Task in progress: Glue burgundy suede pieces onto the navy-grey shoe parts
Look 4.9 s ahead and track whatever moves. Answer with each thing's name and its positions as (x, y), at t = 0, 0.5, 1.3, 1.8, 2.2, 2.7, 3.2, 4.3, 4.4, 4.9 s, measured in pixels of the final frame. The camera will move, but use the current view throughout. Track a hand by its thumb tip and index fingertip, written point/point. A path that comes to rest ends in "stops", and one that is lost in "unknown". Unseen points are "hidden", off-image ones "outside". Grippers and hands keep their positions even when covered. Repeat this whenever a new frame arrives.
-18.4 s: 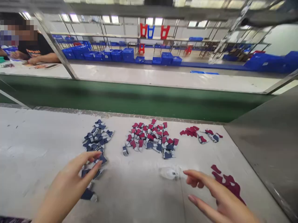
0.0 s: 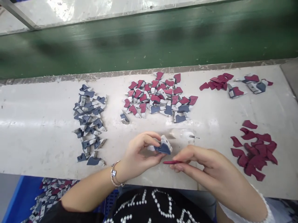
navy-grey shoe part: (163, 147) (164, 149) (162, 149) (160, 150) (161, 153) (164, 153) (165, 157) (164, 154) (164, 153) (165, 145)
burgundy suede piece: (172, 162) (166, 155) (164, 152) (163, 153) (164, 157) (165, 163) (166, 165) (163, 162) (163, 160) (165, 150)
left hand: (165, 156)/(159, 148) (167, 157)/(164, 151) (164, 156)/(164, 150) (167, 161)/(164, 153) (167, 167)/(163, 158) (166, 168)/(165, 163) (166, 172)/(165, 166) (164, 170)/(161, 161) (164, 170)/(161, 159) (158, 156)/(162, 145)
right hand: (174, 161)/(173, 167) (171, 152)/(174, 159) (170, 148)/(173, 154) (167, 147)/(170, 154) (169, 150)/(166, 144) (166, 152)/(165, 159) (170, 156)/(168, 166) (170, 157)/(167, 163) (170, 156)/(166, 160) (169, 152)/(164, 145)

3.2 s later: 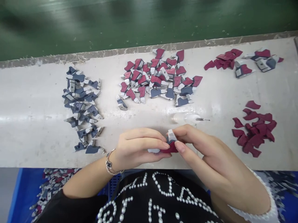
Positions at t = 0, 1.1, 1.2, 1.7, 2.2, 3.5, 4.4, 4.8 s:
navy-grey shoe part: (169, 140) (168, 137) (168, 136) (168, 128) (167, 129) (165, 133) (166, 137) (180, 169)
burgundy suede piece: (170, 148) (167, 145) (167, 143) (168, 133) (167, 133) (169, 138) (166, 143) hidden
left hand: (170, 155)/(170, 148) (168, 153)/(166, 144) (168, 153)/(165, 142) (161, 140)/(165, 128) (161, 140)/(164, 130) (164, 145)/(165, 134) (164, 150)/(164, 139) (177, 184)/(187, 161)
right hand: (174, 139)/(173, 148) (175, 139)/(172, 146) (175, 138)/(170, 143) (173, 135)/(168, 128) (170, 136)/(168, 129) (170, 137)/(165, 135) (169, 142)/(158, 137) (192, 175)/(173, 158)

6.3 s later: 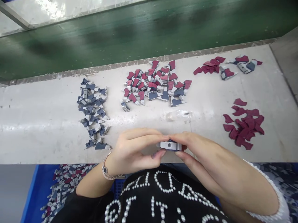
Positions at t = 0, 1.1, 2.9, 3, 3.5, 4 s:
clear plastic glue bottle: (178, 116) (178, 116) hidden (233, 123) (224, 131) (208, 120)
navy-grey shoe part: (171, 146) (138, 94) (151, 110) stops
burgundy suede piece: hidden (140, 99) (150, 109) stops
navy-grey shoe part: hidden hidden (113, 116) (116, 115) (163, 128) (147, 123)
left hand: (164, 148)/(174, 140) (143, 98)/(140, 96) (111, 118)/(116, 114) (117, 119)/(120, 114) (160, 132)/(166, 125) (162, 124)/(153, 122)
right hand: (178, 150)/(165, 144) (191, 134)/(187, 120) unknown

